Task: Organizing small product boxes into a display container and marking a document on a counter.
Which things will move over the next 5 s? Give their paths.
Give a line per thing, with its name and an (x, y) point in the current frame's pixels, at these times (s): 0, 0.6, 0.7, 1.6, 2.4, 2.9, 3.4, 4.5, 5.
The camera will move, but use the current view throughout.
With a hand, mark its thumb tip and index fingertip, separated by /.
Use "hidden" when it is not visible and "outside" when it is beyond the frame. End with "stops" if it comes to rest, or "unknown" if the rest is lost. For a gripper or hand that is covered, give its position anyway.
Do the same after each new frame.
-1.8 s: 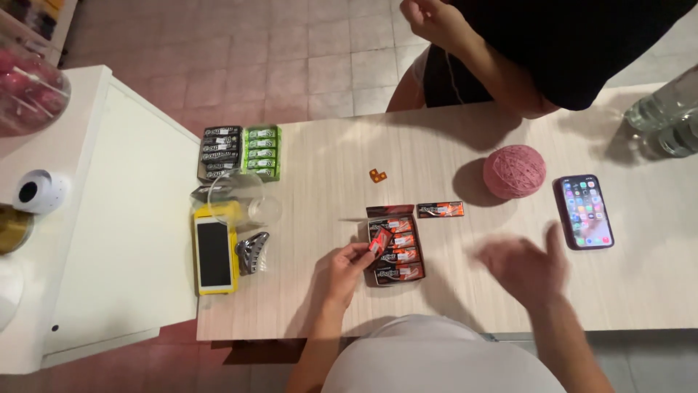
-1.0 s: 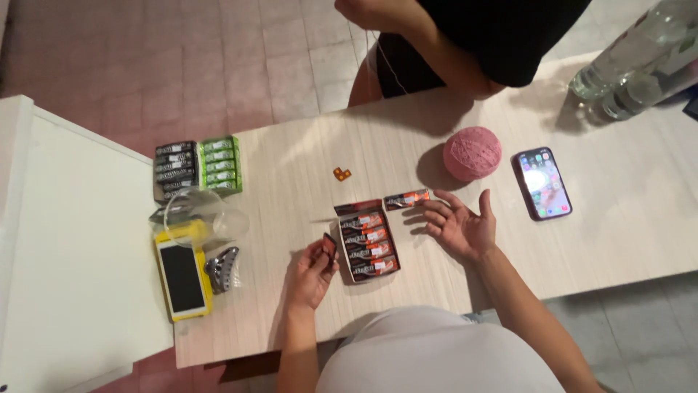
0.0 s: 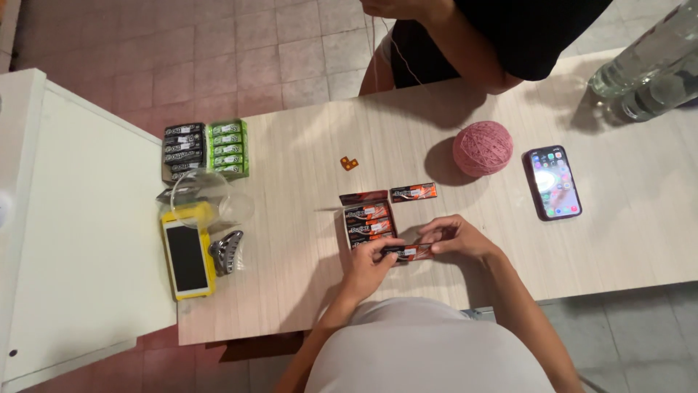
black and orange gum pack: (408, 252) (422, 220) (416, 212) (412, 206) stops
black and orange gum pack: (375, 259) (375, 259) (375, 259) (374, 260) (413, 223) stops
black and orange gum pack: (365, 213) (365, 213) (365, 213) (365, 213) (365, 213) (365, 213) (361, 219) (369, 229) (406, 259)
left hand: (397, 256)/(404, 240) (371, 270)/(370, 251) (368, 272)/(368, 250) (369, 265)/(372, 259) (328, 256)/(338, 245) (354, 236)/(357, 216) (355, 231)/(355, 214) (360, 237)/(361, 238) (390, 254)/(389, 256)
right hand: (432, 253)/(422, 234) (442, 212)/(446, 204) (436, 208)/(440, 201) (405, 240)/(403, 220) (428, 227)/(438, 214) (426, 220)/(434, 223) (426, 221)/(429, 205) (433, 230)/(431, 225) (415, 243)/(415, 238)

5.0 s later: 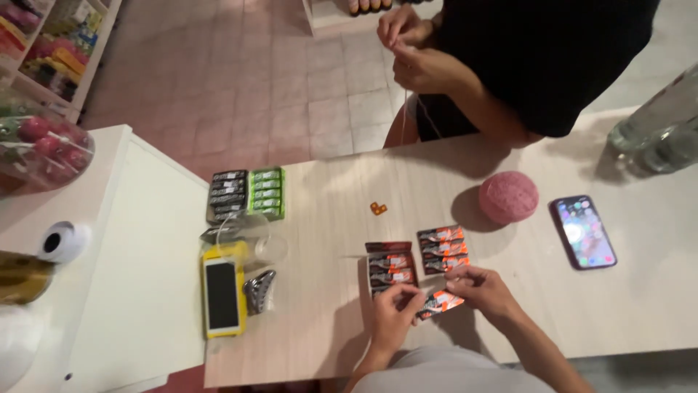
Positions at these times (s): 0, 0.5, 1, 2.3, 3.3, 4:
black and orange gum pack: (440, 303) (449, 287) (451, 305) (458, 299) (467, 304) (464, 309)
left hand: (424, 298)/(422, 299) (425, 282)/(422, 282) (418, 286)/(428, 288) (376, 281)/(399, 280) (334, 286)/(374, 268) (277, 294)/(309, 267)
right hand: (447, 288)/(447, 283) (457, 278)/(455, 273) (460, 297)/(452, 283) (472, 294)/(465, 284) (478, 299)/(476, 291) (476, 301)/(471, 292)

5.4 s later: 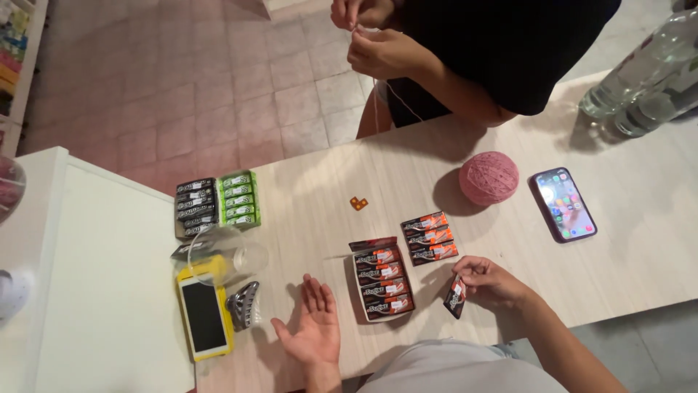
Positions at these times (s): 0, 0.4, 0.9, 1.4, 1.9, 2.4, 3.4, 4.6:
black and orange gum pack: (456, 295) (466, 301) (473, 296) (470, 296) (482, 304) (454, 305) (423, 226) (419, 226)
left hand: (271, 320)/(302, 285) (278, 331)/(327, 283) (296, 375)/(357, 319) (250, 299)/(272, 268) (273, 308)/(283, 291) outside (338, 280)/(331, 276) (338, 277)/(333, 274)
right hand: (465, 282)/(456, 273) (464, 281)/(453, 273) (461, 280)/(452, 276) (463, 279)/(448, 273) (462, 286)/(446, 274) (465, 285)/(447, 273) (439, 221)/(437, 211) (436, 222)/(435, 212)

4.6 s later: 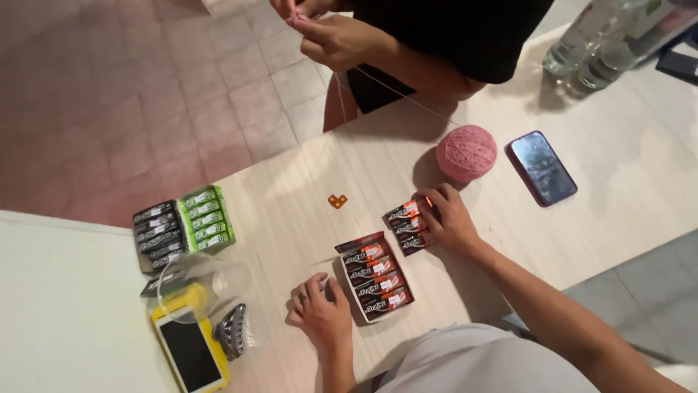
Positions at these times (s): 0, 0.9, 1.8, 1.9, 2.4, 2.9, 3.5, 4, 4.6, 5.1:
black and orange gum pack: (371, 271) (371, 271) (371, 271) (371, 271) (371, 271) (371, 271) (371, 271) (371, 271) (401, 262) (419, 225)
left hand: (331, 280)/(325, 278) (333, 282)/(324, 278) (328, 279)/(325, 277) (329, 280)/(326, 278) (325, 295)/(299, 295) unknown
right hand: (422, 205)/(418, 195) (419, 204)/(416, 197) (419, 204)/(416, 196) (419, 205)/(416, 197) (423, 203)/(419, 191) (443, 203)/(444, 197) (431, 226)/(441, 212) (460, 194)/(454, 195) (411, 270)/(405, 244) (426, 220)/(438, 207)

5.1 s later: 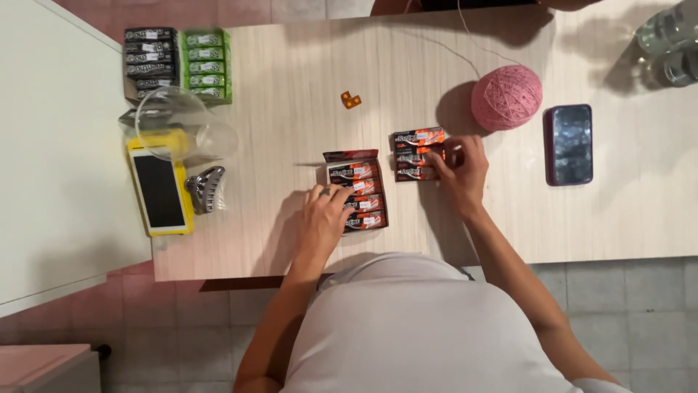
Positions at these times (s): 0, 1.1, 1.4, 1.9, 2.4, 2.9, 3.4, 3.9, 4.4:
black and orange gum pack: (361, 203) (361, 200) (389, 205) (422, 174) (422, 171) stops
black and orange gum pack: (363, 221) (363, 221) (363, 221) (363, 221) (363, 221) (365, 199) (376, 195) (428, 128) (429, 122)
left hand: (351, 211)/(352, 192) (354, 209)/(353, 199) (372, 210)/(373, 200) (352, 230)/(355, 209) (350, 226)/(355, 210) (355, 208)/(357, 199) (353, 201)/(363, 196) (349, 175)/(353, 165) (348, 175)/(357, 158)
right hand: (429, 152)/(447, 144) (431, 151)/(436, 137) (402, 201)/(406, 175) (437, 171)/(454, 162) (433, 166)/(448, 160) (446, 179)/(468, 163) (479, 172)/(484, 164) (452, 139)/(445, 144) (444, 132)/(447, 118)

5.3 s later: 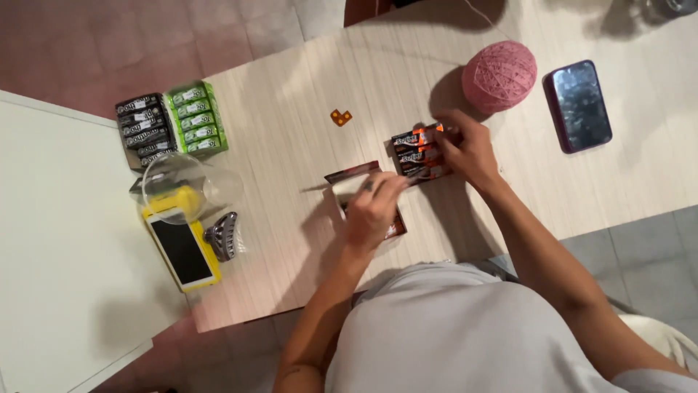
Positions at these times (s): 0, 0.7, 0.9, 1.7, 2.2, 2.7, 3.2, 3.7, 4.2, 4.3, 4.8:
black and orange gum pack: (395, 183) (425, 150) (423, 149) (422, 157) stops
black and orange gum pack: (367, 198) (367, 198) (369, 197) (428, 170) stops
black and orange gum pack: (376, 213) (376, 213) (376, 213) (376, 213) (384, 203) (424, 134) (415, 136) (416, 143) stops
black and orange gum pack: (381, 229) (381, 229) (381, 229) (381, 229) (381, 229) (381, 229) (383, 231) (360, 221) (393, 242) (414, 224) (365, 204)
left hand: (404, 181)/(403, 180) (358, 211)/(352, 195) (361, 213)/(355, 195) (369, 228)/(370, 208) (384, 215)/(379, 210) (373, 228)/(372, 203) (369, 242)/(371, 224) (352, 230)/(350, 225) (372, 253)/(378, 236) (388, 258)/(371, 236) (364, 225)/(365, 232)
right hand: (433, 134)/(430, 117) (435, 149)/(453, 136) (443, 141)/(456, 132) (444, 163)/(459, 155) (445, 160)/(458, 148) (442, 136)/(447, 123) (431, 126)/(431, 120) (436, 140)/(435, 129) (417, 242)/(404, 242) (438, 224)/(422, 226) (378, 204)/(365, 196)

